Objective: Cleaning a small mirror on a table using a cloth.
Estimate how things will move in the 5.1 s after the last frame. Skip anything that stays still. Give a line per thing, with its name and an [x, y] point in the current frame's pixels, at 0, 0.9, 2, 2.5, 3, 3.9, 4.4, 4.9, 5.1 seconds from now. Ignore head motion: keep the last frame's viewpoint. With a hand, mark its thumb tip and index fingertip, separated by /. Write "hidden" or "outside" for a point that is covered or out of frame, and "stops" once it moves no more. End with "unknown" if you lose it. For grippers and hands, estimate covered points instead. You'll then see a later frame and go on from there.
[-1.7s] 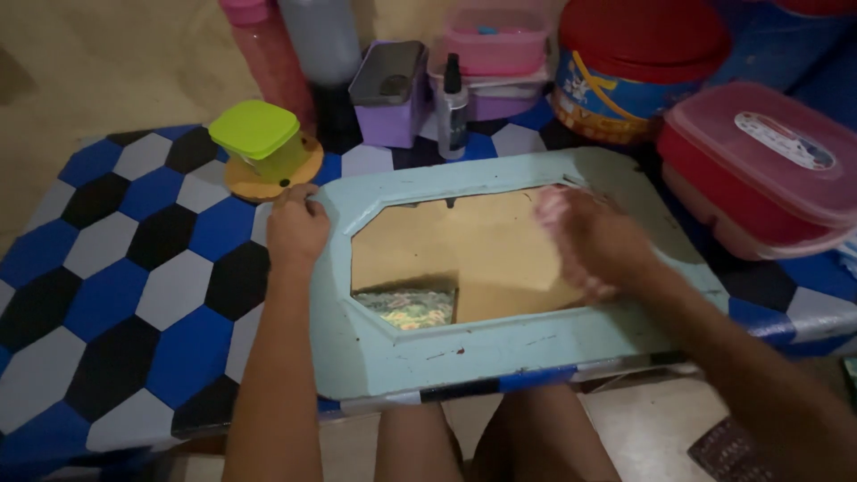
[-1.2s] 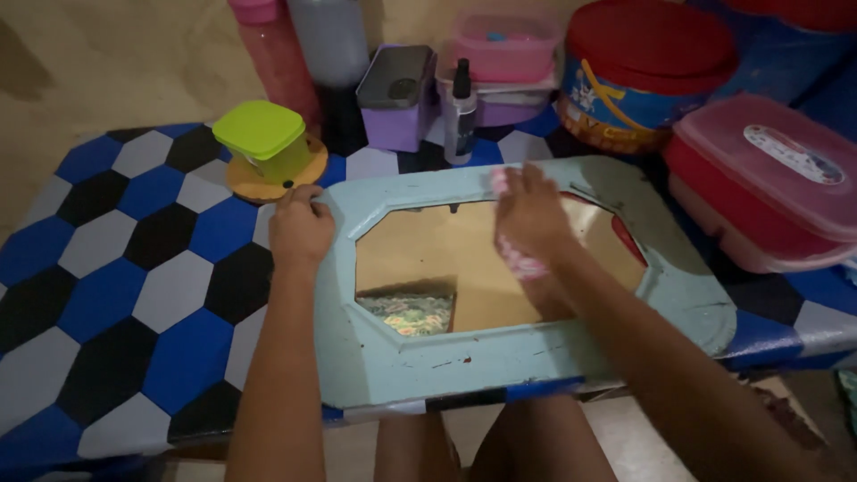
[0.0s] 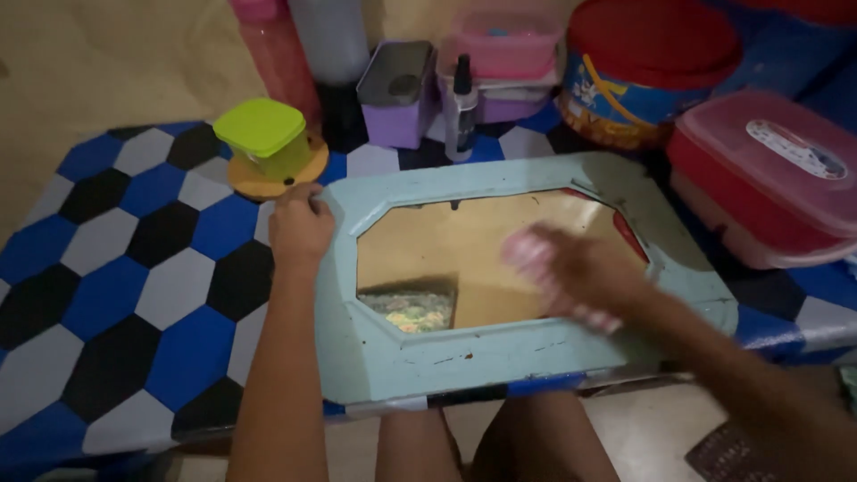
pink and white striped cloth: [552, 274] [395, 257] [562, 211] [402, 255] [415, 304] [447, 235] [405, 257] [585, 215] [569, 212]
right hand: [528, 256]/[514, 244] [383, 216]/[388, 192] [549, 188]/[550, 156] [390, 220]/[387, 190] [392, 302]/[379, 281] [432, 198]/[446, 163] [368, 238]/[355, 215] [590, 168]/[607, 150] [570, 176]/[581, 163]

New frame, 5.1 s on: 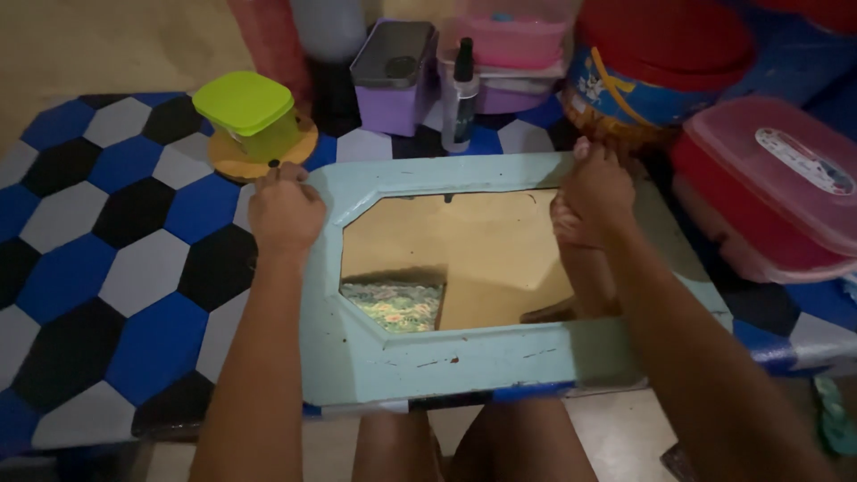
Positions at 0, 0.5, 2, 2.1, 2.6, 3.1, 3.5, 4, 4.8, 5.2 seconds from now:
pink and white striped cloth: [570, 204] [425, 229] [618, 247] [633, 256] [643, 271] [622, 239] [589, 265] [422, 284] [425, 227] [569, 208]
right hand: [574, 166]/[586, 154] [411, 182]/[415, 153] [608, 207]/[597, 191] [621, 219]/[612, 206] [633, 255]/[626, 240] [621, 205]/[616, 194] [568, 249]/[577, 217] [391, 262]/[394, 236] [414, 182]/[414, 166] [567, 159]/[568, 155]

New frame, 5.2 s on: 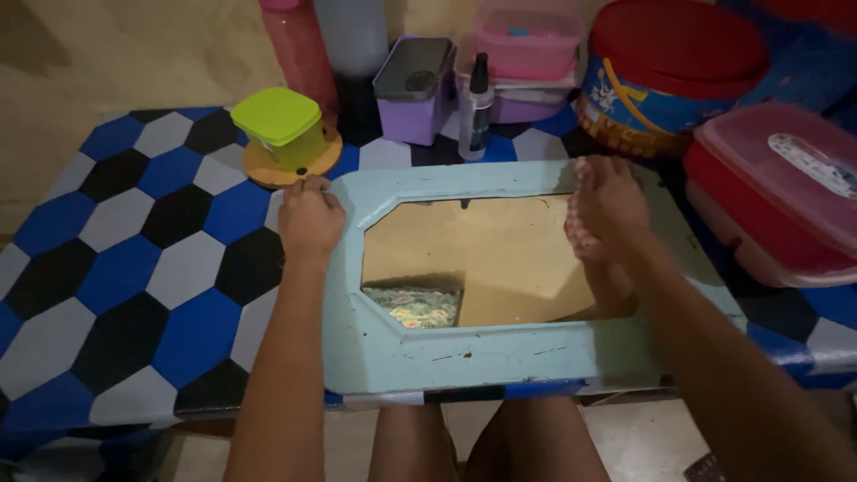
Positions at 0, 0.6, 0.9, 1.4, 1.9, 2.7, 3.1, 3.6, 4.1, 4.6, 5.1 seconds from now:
pink and white striped cloth: [583, 221] [412, 289] [411, 317] [445, 345] [556, 332] [409, 301] [420, 272] [580, 219] [582, 237] [556, 212] [564, 192]
left hand: [325, 194]/[324, 184] [331, 193]/[330, 184] [330, 194]/[329, 184] [331, 196]/[329, 186] [331, 195]/[330, 186] [332, 198]/[330, 188] [329, 195]/[329, 185] [331, 195]/[328, 184] [323, 188]/[323, 176] [327, 164]/[325, 169] [337, 164]/[338, 157]
right hand: [581, 172]/[582, 169] [376, 251]/[369, 241] [372, 285]/[362, 274] [404, 329]/[390, 323] [535, 324]/[516, 329] [358, 279]/[348, 255] [383, 234]/[375, 220] [566, 199]/[558, 170] [559, 195]/[552, 172] [537, 159]/[542, 148] [548, 155]/[547, 147]

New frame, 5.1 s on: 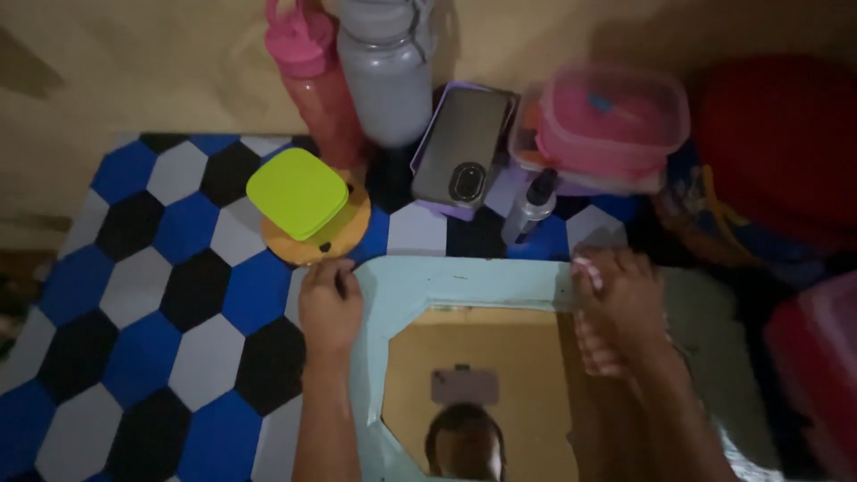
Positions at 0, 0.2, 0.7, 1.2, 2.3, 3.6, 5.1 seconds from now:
pink and white striped cloth: [593, 321] [585, 317] [590, 336] [539, 339] [598, 348] [417, 451] outside
mirror with light blue frame: [533, 396] [533, 387] [528, 406] [531, 368] [530, 372] [529, 372] [527, 390]
left hand: [343, 271]/[344, 260] [338, 274]/[339, 262] [319, 277]/[318, 267] [384, 267]/[341, 236] [400, 293]/[362, 253] [325, 287]/[346, 281] [330, 298]/[349, 298]
right hand: [580, 273]/[581, 258] [576, 270]/[578, 255] [577, 270]/[575, 260] [526, 292]/[543, 251] [589, 291]/[594, 255] [397, 418]/[395, 363] [492, 443]/[480, 391]

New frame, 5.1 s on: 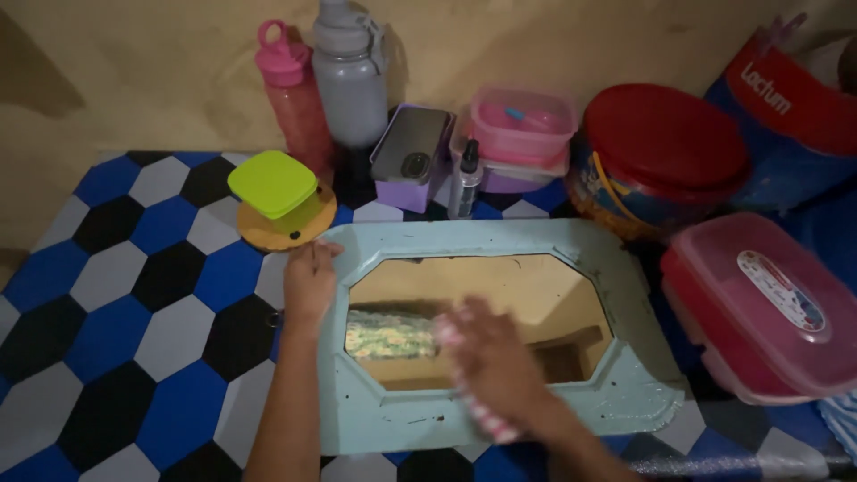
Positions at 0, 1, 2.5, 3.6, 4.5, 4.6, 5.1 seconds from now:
pink and white striped cloth: [471, 382] [533, 253] [535, 323] [551, 353] [578, 336] [595, 360] [347, 278]
left hand: [320, 243]/[335, 249] [586, 280]/[556, 231] [542, 326]/[537, 301] [552, 338]/[539, 323] [568, 327]/[560, 311] [580, 356]/[572, 348] [352, 262]/[334, 265]
right hand: [448, 345]/[440, 316] [596, 251]/[599, 232] [597, 253]/[602, 236] [595, 258]/[604, 236] [594, 257]/[605, 235] [596, 256]/[605, 234] [595, 257]/[600, 252]

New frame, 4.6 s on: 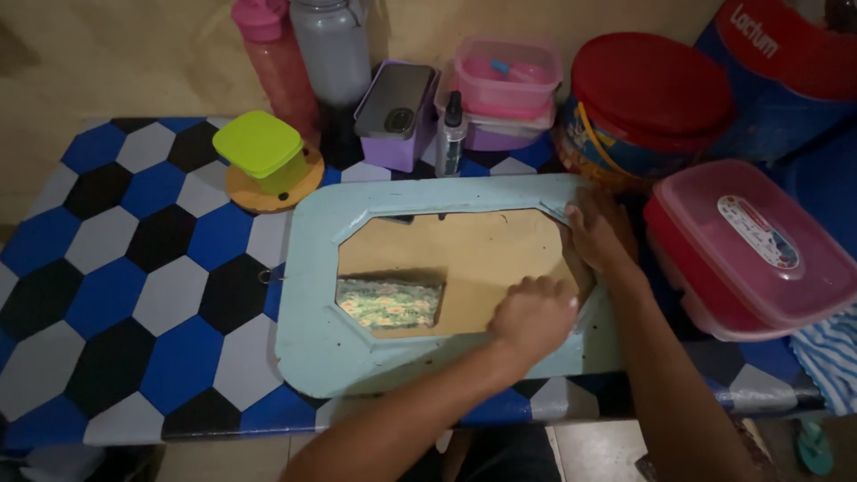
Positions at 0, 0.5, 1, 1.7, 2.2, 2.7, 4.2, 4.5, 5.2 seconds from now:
pink and white striped cloth: [562, 305] [323, 233] [437, 230] [386, 276] [457, 265] [523, 255] [523, 264] [374, 242] [528, 250]
left hand: [548, 302]/[541, 294] [328, 218]/[310, 221] [459, 194]/[455, 193] [397, 268]/[388, 260] [362, 190]/[358, 189] [552, 228]/[549, 223] [568, 252]/[563, 239] [384, 234]/[376, 233] [532, 231]/[529, 230]
right hand: [568, 207]/[578, 187] [569, 210]/[575, 206] [564, 210]/[574, 194] [567, 212]/[575, 195] [566, 207]/[573, 198] [581, 208]/[577, 207] [586, 205]/[585, 199] [581, 207]/[586, 194] [578, 207]/[588, 190]

